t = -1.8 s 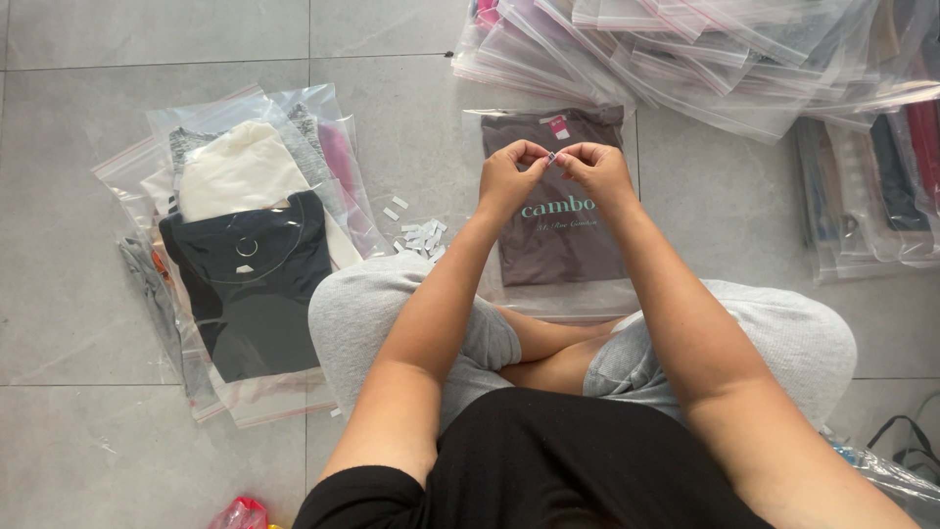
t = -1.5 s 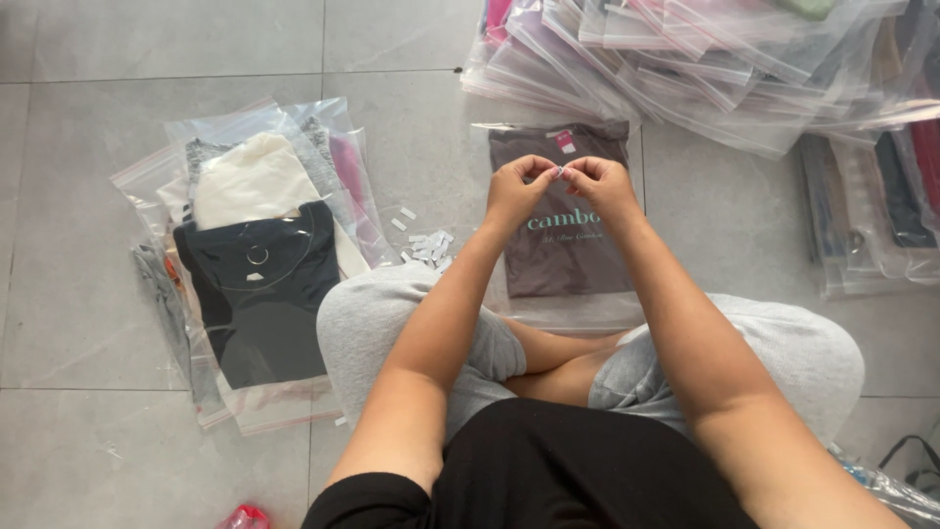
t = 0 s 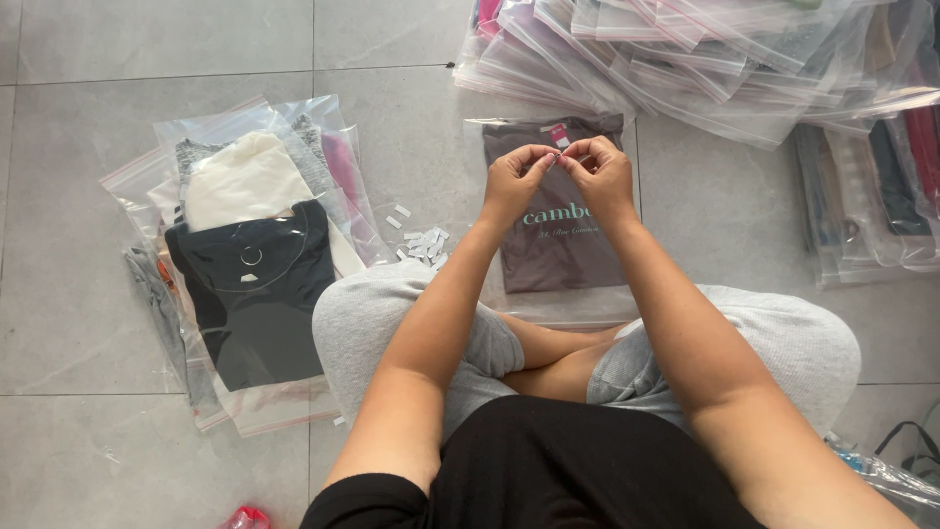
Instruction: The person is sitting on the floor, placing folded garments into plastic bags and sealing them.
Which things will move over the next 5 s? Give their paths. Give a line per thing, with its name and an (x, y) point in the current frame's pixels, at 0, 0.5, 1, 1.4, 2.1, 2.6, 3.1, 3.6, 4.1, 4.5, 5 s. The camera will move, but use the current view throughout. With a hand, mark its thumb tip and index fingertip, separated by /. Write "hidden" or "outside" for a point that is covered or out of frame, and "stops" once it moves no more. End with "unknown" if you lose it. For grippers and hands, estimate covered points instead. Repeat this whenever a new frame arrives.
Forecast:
small white printed sticker: (558, 156) (555, 164) (552, 163) (552, 167) (553, 160) (550, 164) (546, 159) (553, 159) (551, 160) (554, 164) (550, 189)
left hand: (548, 160)/(556, 154) (545, 169)/(557, 155) (545, 169)/(557, 157) (546, 169)/(554, 160) (523, 166)/(522, 168) (439, 238)/(439, 236) (500, 172)/(499, 172) (543, 164)/(541, 160) (536, 166)/(538, 165) (538, 167)/(541, 167) (546, 192)/(536, 174)

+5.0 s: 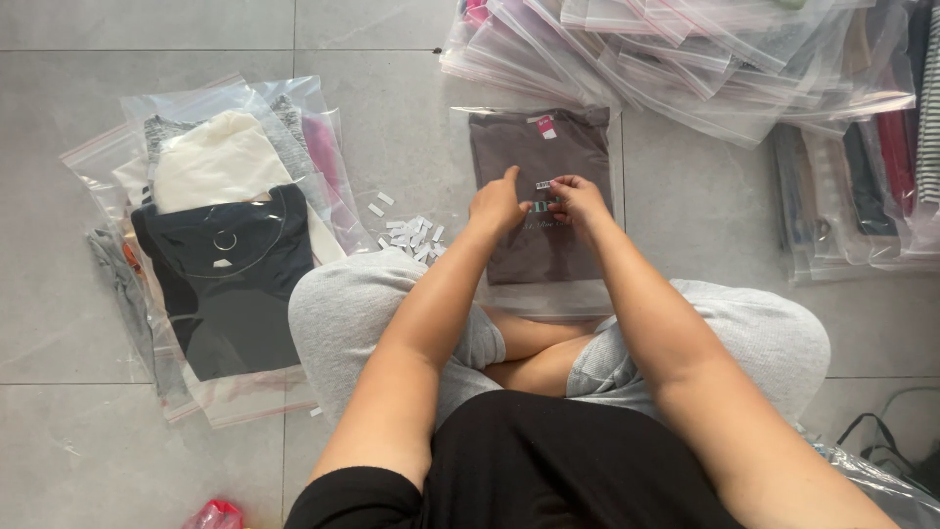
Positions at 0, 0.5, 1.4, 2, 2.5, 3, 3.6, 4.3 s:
left hand: (540, 189)/(529, 170) (541, 226)/(531, 182) (546, 224)/(545, 188) (548, 230)/(544, 190) (546, 237)/(543, 196) stops
right hand: (566, 165)/(566, 167) (566, 179)/(564, 180) (563, 186)/(565, 182) (561, 193)/(574, 201) (574, 198)/(574, 202) (570, 202)/(575, 207) (566, 198)/(571, 205) (550, 200)/(570, 209)

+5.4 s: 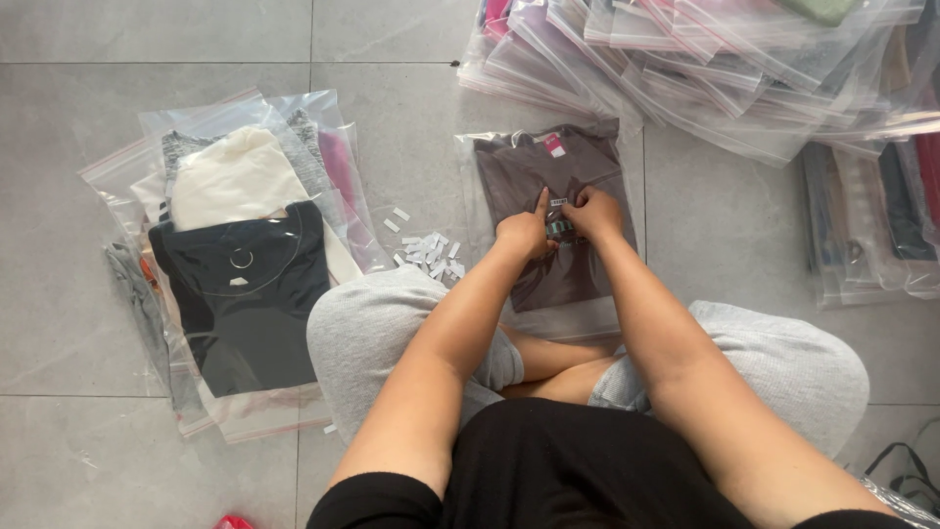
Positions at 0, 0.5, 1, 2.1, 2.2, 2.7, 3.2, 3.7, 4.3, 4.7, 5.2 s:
brown printed T-shirt in clear bag: (558, 229) (558, 229) (558, 229) (558, 229) (558, 229) (558, 229) (558, 229) (558, 229) (555, 235) (628, 146) outside
left hand: (557, 246)/(542, 190) (557, 246)/(542, 191) (558, 245)/(550, 192) (557, 243)/(553, 201) (557, 243)/(553, 202) (537, 209)/(516, 182) (530, 223)/(528, 192) (476, 183)/(500, 192) (442, 174)/(454, 178) (445, 186)/(455, 173) (468, 171)/(480, 169)
right hand: (567, 209)/(580, 212) (565, 205)/(580, 212) (571, 203)/(578, 212) (567, 203)/(577, 211) (568, 204)/(578, 212) (563, 205)/(580, 213) (577, 205)/(582, 209) (603, 207)/(645, 201) (580, 205)/(591, 171) (709, 40)/(699, 22) outside

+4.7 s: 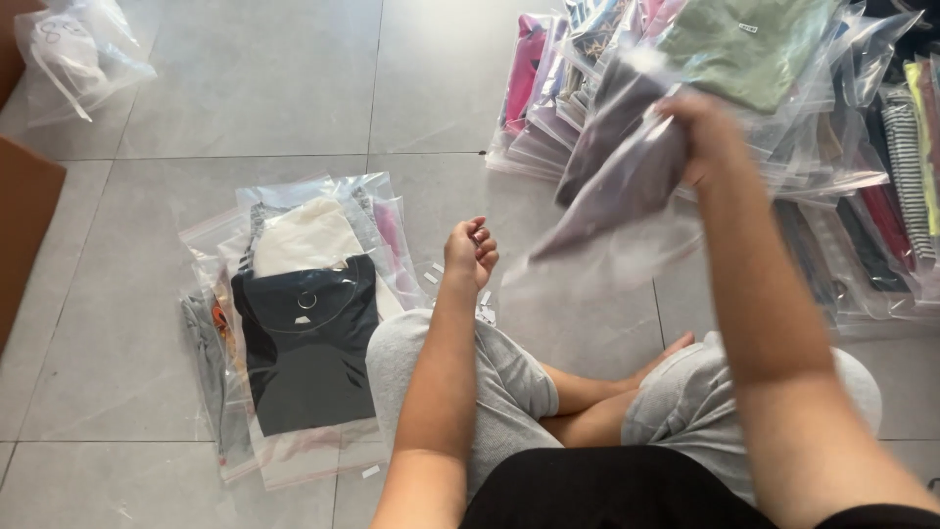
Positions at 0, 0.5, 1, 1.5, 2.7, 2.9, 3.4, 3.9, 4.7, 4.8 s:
brown printed T-shirt in clear bag: (617, 176) (747, 69) (699, 82) stops
small white printed sticker: hidden hidden hidden hidden (530, 250) (556, 261) (548, 272) (542, 253) stops
left hand: (472, 227)/(479, 218) (490, 215)/(500, 215) (501, 236)/(505, 232) (516, 230)/(538, 255) (526, 238)/(529, 250) (553, 265)/(554, 265) (542, 278)/(542, 273) (537, 259)/(535, 254) stops
right hand: (666, 109)/(658, 102) (864, 46)/(889, 43) (559, 289)/(554, 267) (518, 280)/(521, 264) (539, 252)/(536, 248) (562, 266)/(558, 253) (567, 263)/(567, 260) (551, 256)/(548, 253) stops

